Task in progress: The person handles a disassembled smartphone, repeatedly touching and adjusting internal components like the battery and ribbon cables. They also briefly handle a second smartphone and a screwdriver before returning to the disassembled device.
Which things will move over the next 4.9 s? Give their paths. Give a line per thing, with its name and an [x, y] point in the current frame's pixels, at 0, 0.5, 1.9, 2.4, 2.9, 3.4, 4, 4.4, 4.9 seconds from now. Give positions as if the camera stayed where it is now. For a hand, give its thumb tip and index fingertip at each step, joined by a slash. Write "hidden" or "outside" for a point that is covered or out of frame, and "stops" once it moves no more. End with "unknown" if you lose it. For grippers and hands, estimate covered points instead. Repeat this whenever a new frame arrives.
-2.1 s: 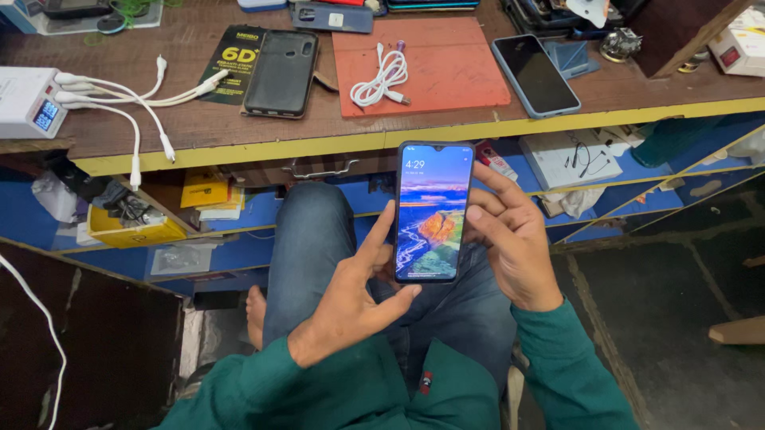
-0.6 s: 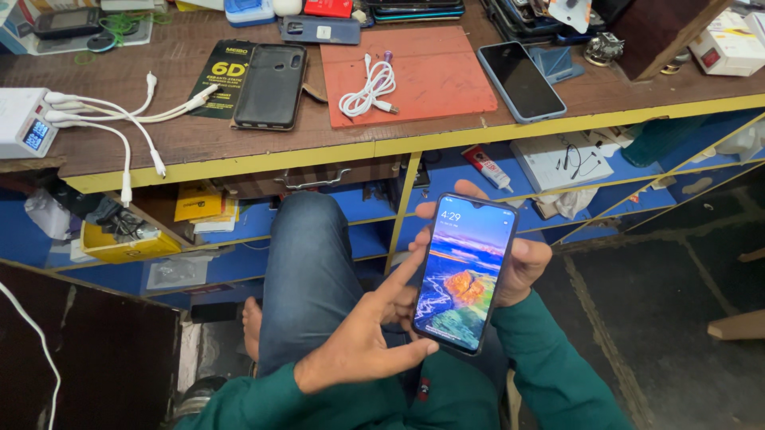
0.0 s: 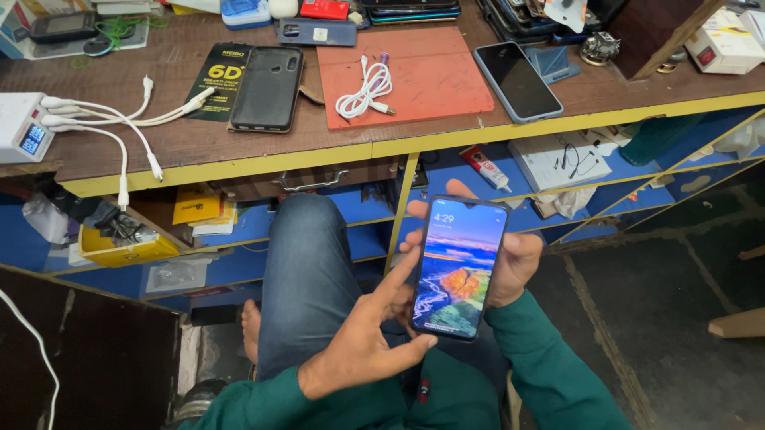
black smartphone with colorful lock screen: [459, 268] [432, 244] [441, 259] [431, 255] [429, 252] [276, 192] [248, 81] [258, 77] [246, 78]
left hand: [430, 341]/[418, 245] [422, 321]/[391, 232] [426, 321]/[392, 228] [425, 321]/[380, 226] [423, 316]/[385, 223] [251, 205]/[321, 180] [283, 111]/[225, 73] [290, 89]/[233, 55] [273, 85]/[231, 67]
right hand: [514, 240]/[449, 182] [472, 200]/[424, 173] [477, 213]/[424, 175] [471, 228]/[394, 205] [473, 234]/[398, 204] [419, 241]/[371, 224] [398, 251]/[371, 253] [423, 228]/[402, 229] [421, 231]/[401, 238]

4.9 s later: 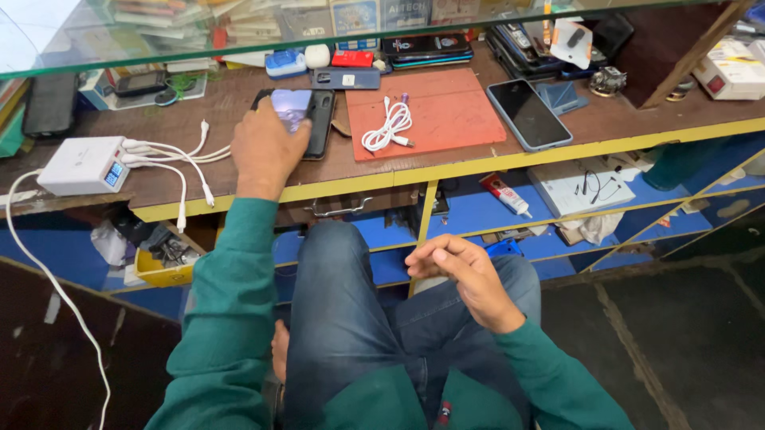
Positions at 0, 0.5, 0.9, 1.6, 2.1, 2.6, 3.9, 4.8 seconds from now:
black smartphone with colorful lock screen: [286, 119] [263, 116] stops
black flip phone case: [317, 127] [290, 108] [272, 131] stops
black and yellow 6D screen protector pack: [261, 100] [231, 105] [237, 111] stops
blue phone back cover: [345, 80] [345, 80] [366, 79] [351, 99] stops
white earbuds case: [317, 56] [317, 56] hidden hidden hidden hidden hidden [382, 259]
disassembled smartphone with exposed battery: hidden hidden hidden [376, 63] [363, 65] [356, 71] [339, 63] [421, 260]
black motherboard cover with white sticker: hidden hidden hidden hidden [363, 60] [360, 63] [352, 55] [430, 255]
left hand: [307, 124]/[272, 111] [306, 132]/[254, 98] [371, 60]/[371, 30] [385, 58]/[370, 42] [377, 79]/[374, 40] [359, 92]/[361, 46] [335, 88]/[318, 51] [390, 292]/[405, 225]
right hand: [439, 252]/[421, 258] [435, 261]/[419, 264] [447, 281]/[447, 277] [444, 283]/[446, 278] [445, 284]/[446, 278] [446, 284]/[446, 278] [443, 278]/[443, 272] [483, 250]/[429, 235]

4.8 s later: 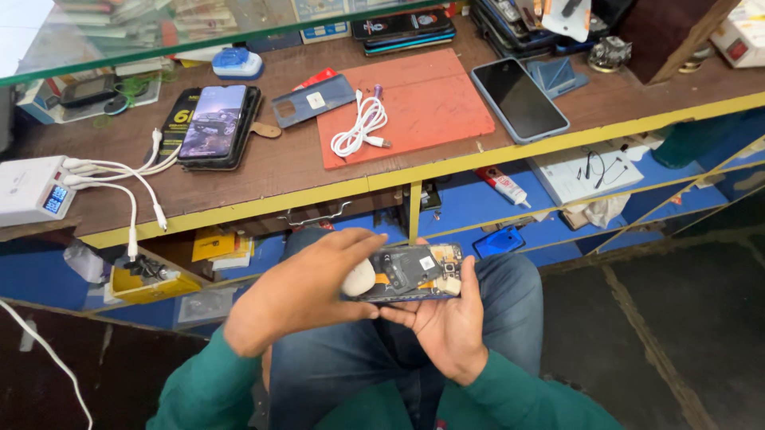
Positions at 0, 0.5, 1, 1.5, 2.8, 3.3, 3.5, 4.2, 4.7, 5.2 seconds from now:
blue phone back cover: [313, 100] [313, 100] [313, 100] [328, 96] [276, 84] stops
white earbuds case: [357, 278] [358, 259] [310, 50] [306, 57] stops
disassembled smartphone with exposed battery: [403, 274] [412, 267] [422, 261] [428, 255] [425, 249] [432, 228] [440, 228] [422, 236] [423, 240] [398, 245]
coiled white USB cable: [360, 127] [360, 127] [360, 127] [360, 127] [135, 112] [142, 141] stops
purple screwdriver: [375, 98] [375, 98] [375, 98] [375, 98] [375, 98] [370, 109] [376, 95] [286, 123] stops
black motherboard cover with white sticker: [412, 268] [421, 261] [430, 251] [438, 245] [434, 240] [440, 221] [449, 220] [431, 226] [415, 235] [456, 250]
left hand: [368, 314]/[382, 238] [373, 298]/[372, 235] [337, 65]/[308, 28] [324, 120]/[319, 84] [155, 136]/[124, 114] [371, 109]/[359, 100] [377, 106]/[368, 95] [365, 163]/[355, 150] [414, 265]/[413, 222] [446, 282]/[467, 222]
right hand: [473, 258]/[413, 242] [483, 249]/[421, 232] [522, 242]/[432, 219] [531, 235]/[437, 215] [522, 230]/[435, 210] [532, 209]/[436, 190] [539, 210]/[445, 191] [517, 214]/[427, 196] [500, 222]/[421, 204] [502, 223]/[438, 209]

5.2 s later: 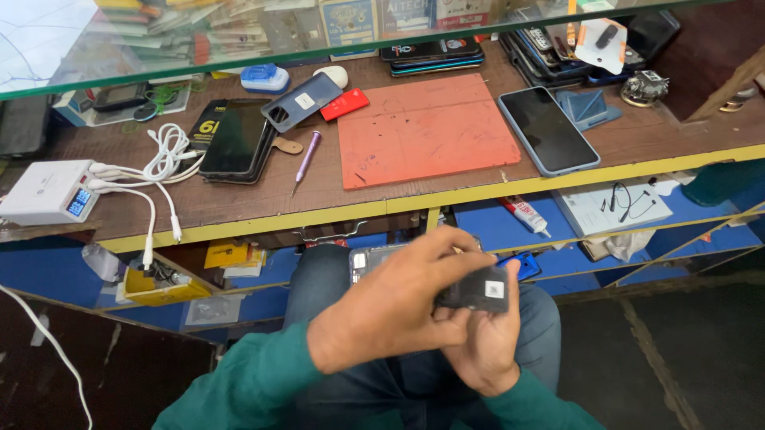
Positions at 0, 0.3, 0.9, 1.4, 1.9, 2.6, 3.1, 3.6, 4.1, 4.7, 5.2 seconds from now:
disassembled smartphone with exposed battery: [412, 272] [412, 272] [409, 274] [418, 278] [442, 286] [440, 338] [427, 346] [405, 330] [405, 332] [399, 331] [417, 290]
black motherboard cover with white sticker: [476, 289] [485, 289] [480, 280] [292, 139] [297, 151] stops
left hand: [462, 320]/[489, 260] [470, 320]/[498, 262] [465, 306]/[494, 252] [300, 158]/[284, 112] [349, 248]/[343, 195] outside/[382, 362] [367, 405]/[367, 374] [384, 326]/[386, 289] [378, 321]/[370, 290] [396, 334]/[391, 320] [399, 329]/[394, 320]
right hand: [523, 258]/[456, 238] [530, 268]/[451, 240] [527, 271]/[439, 245] [434, 295]/[419, 259] [464, 298]/[434, 258] [499, 358]/[426, 298] [478, 374]/[414, 313] [436, 307]/[411, 296] [428, 309]/[409, 300] [415, 322]/[400, 304] [438, 286]/[429, 271]

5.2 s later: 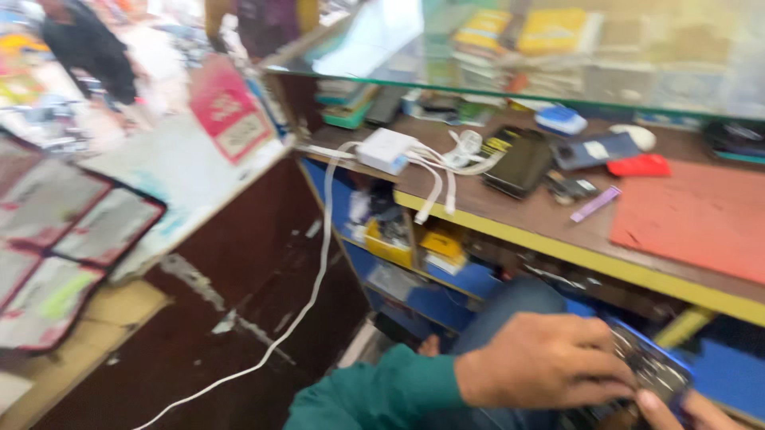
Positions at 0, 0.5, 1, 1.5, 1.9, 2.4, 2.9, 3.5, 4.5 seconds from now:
disassembled smartphone with exposed battery: [633, 380] [630, 377] [610, 399] [609, 394] [611, 401] [619, 385] [615, 388] [631, 391] [619, 386]
left hand: [619, 396]/[615, 384] [616, 394]/[606, 380] [622, 390]/[623, 371] [614, 394]/[614, 375] [604, 385]/[589, 366] [626, 379]/[598, 343] [592, 347]/[601, 334] [584, 323]/[589, 304] [613, 376]/[627, 351]
right hand: [649, 396]/[642, 374] [652, 392]/[638, 374] [635, 410]/[622, 385] [616, 410]/[612, 386] [624, 410]/[616, 387] [619, 405]/[615, 377] [628, 399]/[636, 367] [667, 403]/[673, 357] [633, 408]/[643, 375]

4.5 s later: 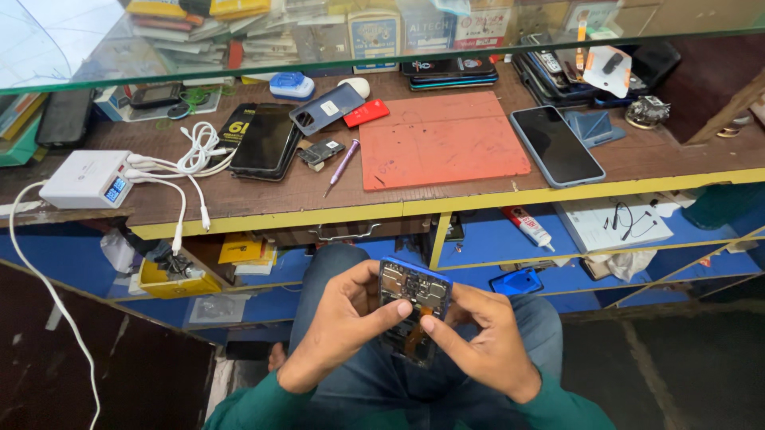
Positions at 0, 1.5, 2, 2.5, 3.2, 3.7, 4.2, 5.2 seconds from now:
disassembled smartphone with exposed battery: [412, 312] [413, 299] [442, 282] [449, 275] [454, 275] [455, 279] [455, 170] [468, 141]
white smartphone: hidden hidden hidden hidden [306, 57] [275, 71] [249, 135] [429, 300]
left hand: [405, 308]/[408, 279] [406, 295]/[404, 256] unknown
right hand: [426, 323]/[423, 292] [428, 314]/[425, 281] [470, 278]/[461, 248] [479, 264]/[469, 241] [487, 264]/[474, 236] [489, 264]/[477, 235] [476, 154]/[483, 122] [486, 283]/[423, 249]

